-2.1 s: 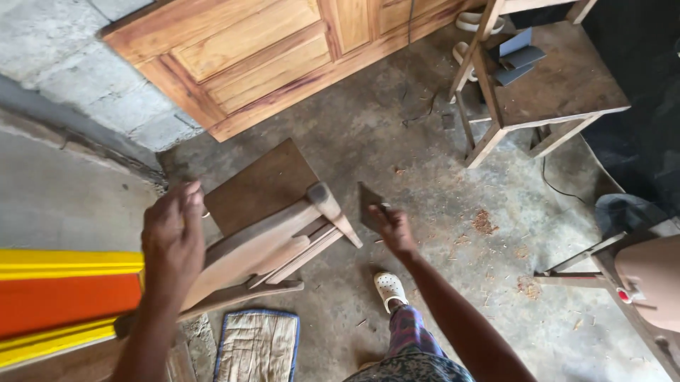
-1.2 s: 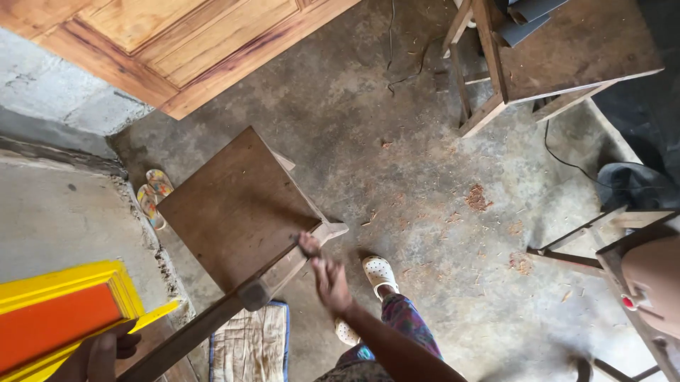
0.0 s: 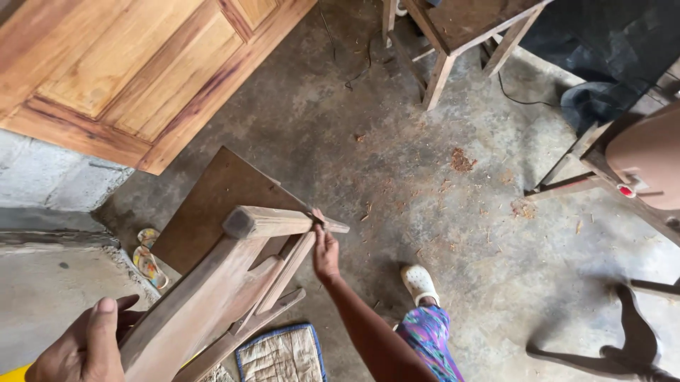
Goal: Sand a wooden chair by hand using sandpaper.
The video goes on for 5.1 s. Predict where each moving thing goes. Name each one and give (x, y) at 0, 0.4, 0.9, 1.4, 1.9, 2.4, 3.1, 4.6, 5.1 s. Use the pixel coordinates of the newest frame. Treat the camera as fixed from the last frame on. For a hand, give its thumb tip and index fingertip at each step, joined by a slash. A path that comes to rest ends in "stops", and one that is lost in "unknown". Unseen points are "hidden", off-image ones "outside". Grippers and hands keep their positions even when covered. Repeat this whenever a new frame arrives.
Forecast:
wooden chair with curved backrest: (234, 271) (234, 262) (229, 261) (227, 283) (235, 318) (266, 311) (258, 294) (268, 310) (278, 306)
folded gray sandpaper piece: (317, 220) (293, 211) (281, 221) (286, 213) (292, 210) (323, 217) (307, 234) (349, 217) (345, 230)
left hand: (105, 309)/(118, 303) (105, 303)/(126, 305) (91, 314)/(110, 311) (155, 301)/(161, 281) (181, 298)/(188, 292) (180, 295)/(183, 283) (174, 313)/(177, 291) (196, 310)/(197, 297) (195, 313)/(197, 300)
right hand: (314, 224)/(308, 212) (296, 227)/(292, 204) (288, 234)/(285, 209) (290, 234)/(289, 202) (291, 236)/(292, 201) (326, 231)/(324, 206) (311, 257)/(305, 230) (345, 227)/(344, 212) (343, 235)/(344, 217)

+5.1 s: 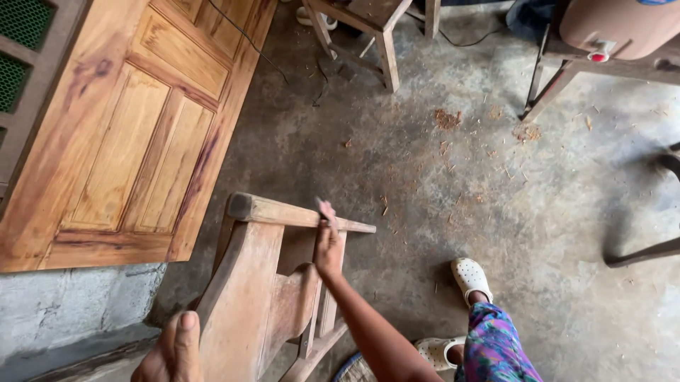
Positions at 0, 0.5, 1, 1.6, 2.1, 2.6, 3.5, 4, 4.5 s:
wooden chair with curved backrest: (271, 292) (273, 289) (269, 291) (254, 292) (245, 293) (234, 311) (213, 342) (217, 355) (220, 355)
folded gray sandpaper piece: (323, 212) (306, 208) (284, 200) (283, 207) (280, 232) (262, 261) (241, 246) (250, 247) (266, 259)
left hand: (190, 315)/(196, 310) (194, 314)/(197, 306) (194, 313)/(196, 307) (198, 299)/(202, 296) (187, 285)/(199, 297) (190, 297)/(201, 304) (190, 294)/(202, 313) (193, 299)/(203, 310) (190, 304)/(201, 309)
right hand: (322, 217)/(319, 202) (311, 224)/(301, 203) (293, 220)/(280, 195) (291, 228)/(281, 201) (287, 252)/(281, 224) (263, 276)/(255, 248) (259, 276)/(244, 240) (262, 268)/(250, 236) (272, 273)/(263, 243)

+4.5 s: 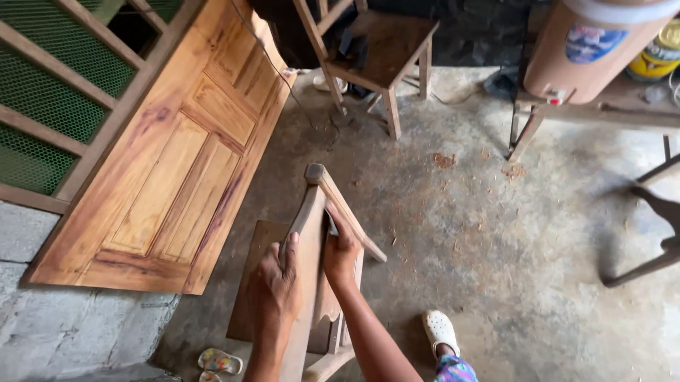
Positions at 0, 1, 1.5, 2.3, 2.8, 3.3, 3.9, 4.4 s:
folded gray sandpaper piece: (330, 221) (333, 221) (331, 221) (323, 200) (338, 223) (324, 215) (323, 251) (329, 219)
right hand: (334, 235)/(329, 205) (337, 235)/(333, 209) (337, 235)/(333, 208) (338, 220)/(329, 191) (341, 233)/(344, 214) (324, 226)/(326, 203) (327, 253)/(323, 232) (332, 228)/(331, 210)

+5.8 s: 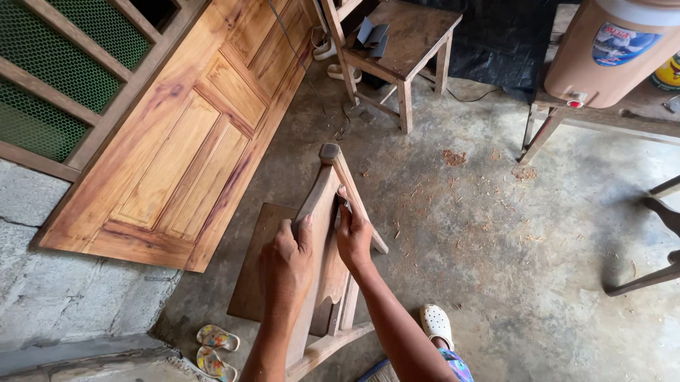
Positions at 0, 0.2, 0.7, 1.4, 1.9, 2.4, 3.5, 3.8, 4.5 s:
folded gray sandpaper piece: (341, 202) (336, 232) (343, 200) (345, 201) (334, 237) (341, 199) (336, 195) (334, 202) (329, 210)
right hand: (344, 216)/(343, 197) (340, 237)/(336, 216) (344, 213)/(342, 191) (344, 220)/(343, 203) (342, 234)/(336, 212) (342, 213)/(338, 194) (338, 212)/(336, 196) (334, 217)/(331, 199) (333, 230)/(325, 207)

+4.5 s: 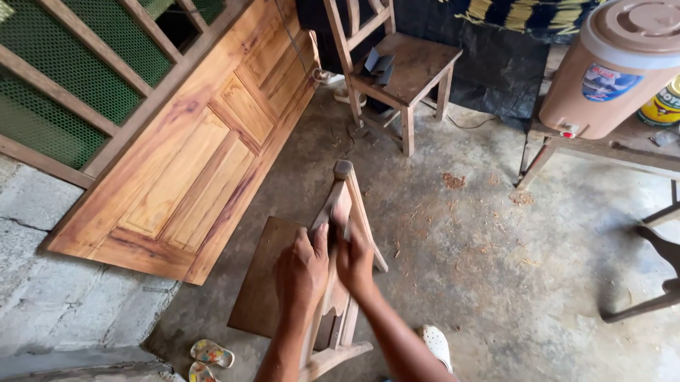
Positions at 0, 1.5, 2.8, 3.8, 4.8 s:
folded gray sandpaper piece: (340, 223) (352, 212) (353, 221) (342, 236) (343, 230)
left hand: (324, 227)/(313, 246) (329, 225)/(317, 242) (326, 219)/(314, 238) (328, 215)/(315, 235) (290, 203)/(314, 222)
right hand: (343, 242)/(337, 220) (353, 224)/(352, 207) (353, 230)/(352, 220) (348, 253)/(343, 229) (346, 233)/(341, 213)

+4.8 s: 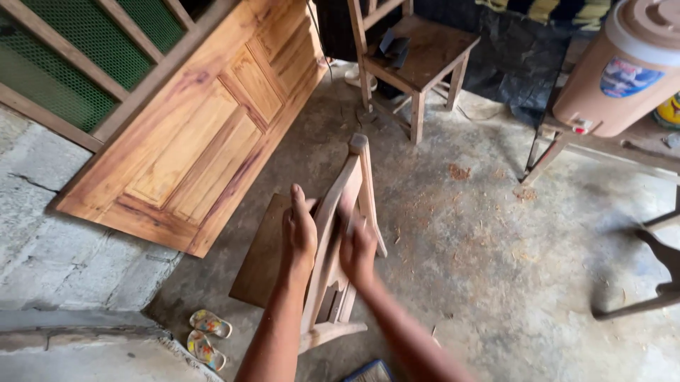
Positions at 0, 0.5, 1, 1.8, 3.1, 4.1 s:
wooden chair with curved backrest: (324, 253) (322, 239) (322, 245) (315, 248) (322, 256) (325, 265)
folded gray sandpaper piece: (346, 215) (323, 254) (348, 183) (322, 263) (331, 241) (350, 229)
left hand: (295, 185)/(317, 205) (288, 192)/(317, 210) (287, 195)/(306, 207) (306, 227)/(306, 204) (305, 233)/(313, 212) (308, 234)/(312, 212)
right hand: (349, 218)/(345, 198) (335, 260)/(324, 238) (349, 193)/(352, 170) (328, 263)/(321, 243) (333, 255)/(329, 234) (349, 239)/(350, 220)

